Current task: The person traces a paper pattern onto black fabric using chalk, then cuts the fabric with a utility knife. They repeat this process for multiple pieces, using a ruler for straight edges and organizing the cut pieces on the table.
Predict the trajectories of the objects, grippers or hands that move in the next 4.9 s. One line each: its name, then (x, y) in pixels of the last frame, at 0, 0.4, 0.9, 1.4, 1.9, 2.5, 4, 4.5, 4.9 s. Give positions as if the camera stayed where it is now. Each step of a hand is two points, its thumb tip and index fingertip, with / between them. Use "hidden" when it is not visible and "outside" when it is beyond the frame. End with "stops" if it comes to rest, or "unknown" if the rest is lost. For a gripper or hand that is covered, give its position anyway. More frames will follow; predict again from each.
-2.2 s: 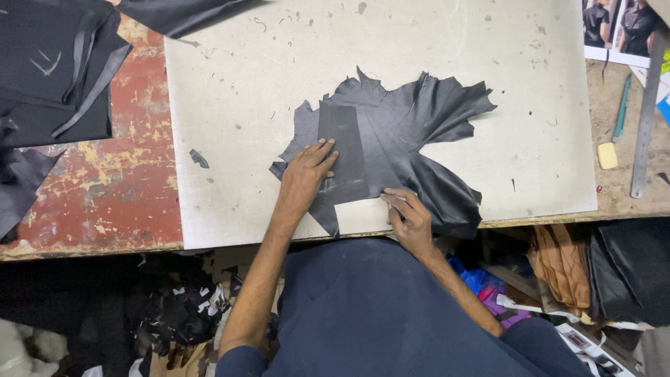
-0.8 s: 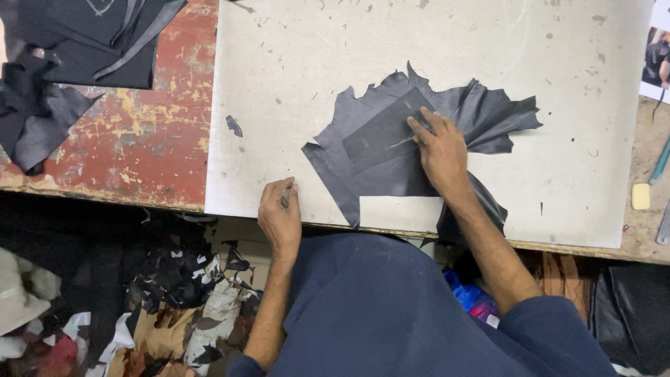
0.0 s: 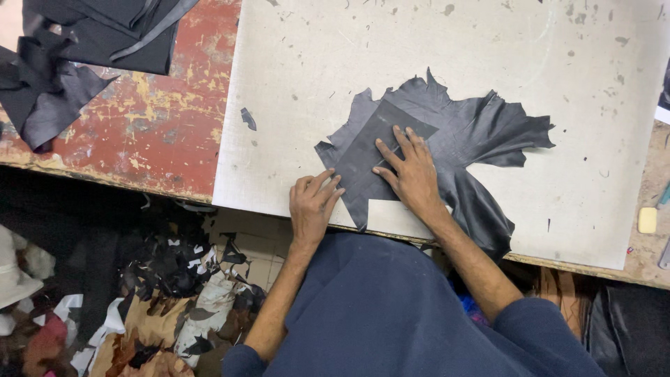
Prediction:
teal utility knife: (664, 195) (664, 195) (664, 195) (664, 195) (664, 195) (664, 195) outside (432, 150) (424, 154)
left hand: (342, 192)/(337, 177) (347, 196)/(340, 180) (333, 192)/(330, 180) (312, 184)/(312, 173) (375, 163)/(393, 134) (356, 174)/(405, 135) (345, 185)/(411, 132) (354, 186)/(425, 137) (359, 192)/(432, 144)
right hand: (374, 173)/(377, 143) (373, 173)/(376, 144) (374, 174)/(376, 145) (372, 174)/(376, 146) (373, 174)/(380, 148) (397, 231)/(395, 212) (647, 153)/(665, 146) (426, 154)/(445, 140) (428, 159)/(447, 145)

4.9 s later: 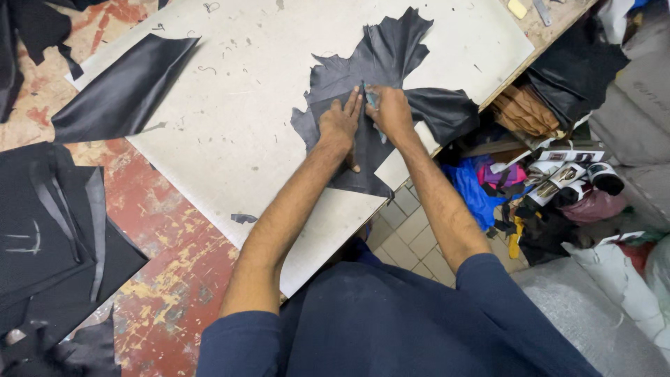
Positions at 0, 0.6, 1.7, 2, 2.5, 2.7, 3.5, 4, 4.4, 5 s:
teal utility knife: (371, 105) (375, 224) (373, 61) (321, 91) (316, 92) (325, 90) (387, 61) (373, 76) (356, 82) (405, 67)
left hand: (351, 176)/(356, 95) (342, 173)/(353, 98) (339, 167)/(345, 103) (337, 171)/(342, 109) (337, 179)/(339, 120) (339, 181)/(342, 119) (339, 177)/(342, 108) (340, 177)/(337, 100) (339, 174)/(339, 96) (345, 174)/(340, 93)
right hand: (367, 106)/(368, 86) (366, 220)/(368, 198) (359, 73)/(350, 61) (318, 93)/(311, 88) (324, 104)/(305, 96) (332, 108)/(312, 97) (388, 60)/(370, 58) (367, 83)/(356, 77) (355, 86)/(340, 84) (401, 83)/(386, 73)

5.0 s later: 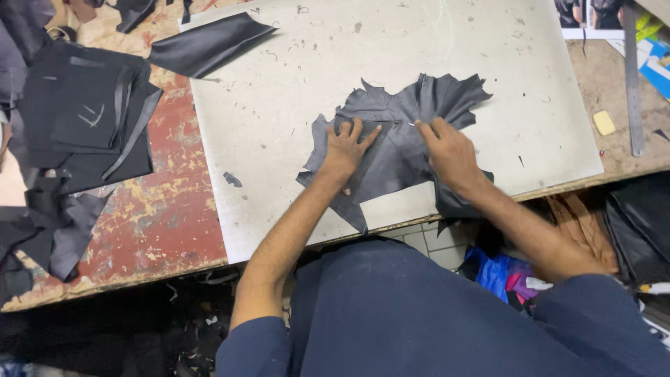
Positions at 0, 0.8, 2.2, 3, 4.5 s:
teal utility knife: (418, 125) (338, 207) (335, 196) (334, 197) (339, 225)
left hand: (346, 197)/(378, 127) (345, 172)/(382, 144) (333, 183)/(384, 146) (349, 168)/(385, 148) (335, 178)/(391, 148)
right hand: (432, 143)/(420, 127) (348, 212)/(340, 204) (344, 203)/(332, 194) (345, 206)/(331, 195) (328, 228)/(343, 198)

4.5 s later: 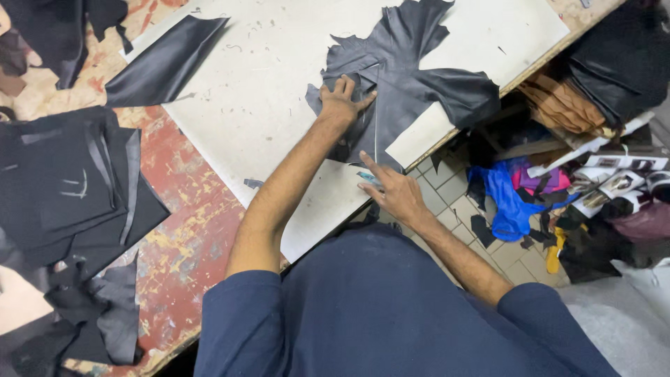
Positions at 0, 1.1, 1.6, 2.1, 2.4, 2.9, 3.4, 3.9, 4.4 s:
teal utility knife: (371, 179) (368, 185) (365, 191) (366, 190) (382, 163) (335, 96) (336, 102) (364, 202) (356, 171)
left hand: (338, 146)/(377, 94) (346, 151)/(368, 94) (350, 152)/(370, 95) (350, 70)/(351, 73) (348, 79)/(355, 77) (353, 81)/(360, 79) (364, 82)/(363, 80) (361, 82)/(364, 81) (353, 87)/(352, 77)
right hand: (360, 188)/(363, 152) (354, 186)/(365, 161) (352, 194)/(366, 165) (358, 193)/(368, 166) (377, 174)/(379, 153) (335, 101)/(336, 87) (337, 110)/(337, 94) (364, 203)/(360, 183) (358, 180)/(356, 160)

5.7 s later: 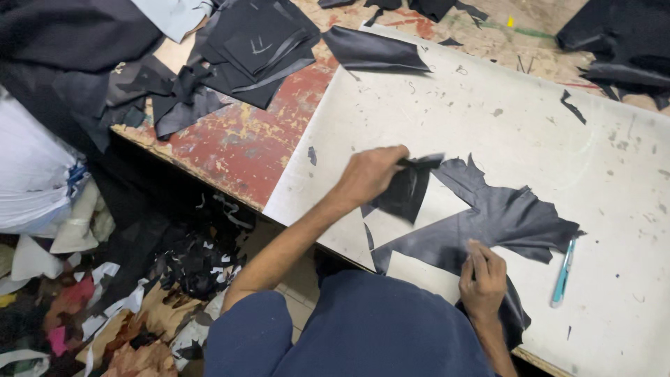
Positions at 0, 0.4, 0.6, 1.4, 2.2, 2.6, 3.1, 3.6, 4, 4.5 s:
dark tapered pattern piece: (406, 188) (333, 105) (319, 44) (267, 40) stops
ragged black leather hide: (482, 220) (482, 220) (482, 220) (482, 220) (482, 220) (496, 231) (493, 118) (510, 26) stops
teal utility knife: (563, 272) (563, 272) (563, 272) (563, 272) (563, 272) (563, 272) (563, 272) (566, 271) outside outside
narrow black leather strip: hidden (392, 186) (392, 186) (392, 186) (392, 186) (419, 177) (458, 164) (434, 153) (439, 148) (505, 35)
left hand: (399, 167)/(399, 158) (331, 84)/(332, 75) (303, 32)/(298, 21) (185, 110)/(175, 101) (370, 230)/(378, 212) (484, 278)/(508, 240) (497, 88)/(524, 77) (485, 96)/(498, 58) (439, 155)/(440, 145) (507, 45)/(510, 32)
right hand: (469, 254)/(472, 242) (406, 258)/(403, 241) (391, 249)/(388, 230) (339, 226)/(335, 203) (477, 310)/(518, 311) (515, 267)/(522, 262) (522, 279)/(531, 263) (557, 306)/(559, 288) (652, 323)/(669, 297) (601, 298)/(625, 279)

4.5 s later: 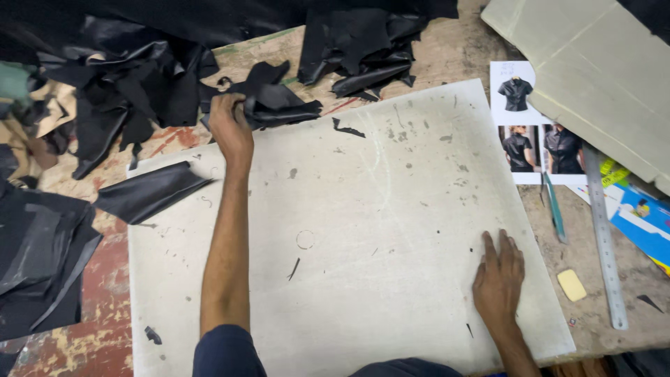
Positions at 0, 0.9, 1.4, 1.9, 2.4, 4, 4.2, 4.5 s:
large black leather piece: (141, 89) (141, 89) (141, 89) (141, 89) (141, 89) hidden (377, 276) (367, 327)
left hand: (255, 113)/(248, 102) (309, 156)/(290, 124) (225, 363)/(189, 359) (227, 366)/(195, 360) outside/(196, 367) (145, 309)/(160, 260) (181, 303)/(225, 267) (307, 374)/(293, 338)
right hand: (484, 260)/(487, 234) (485, 261)/(488, 235) (410, 259)/(431, 223) outside (217, 176)/(232, 150) unknown

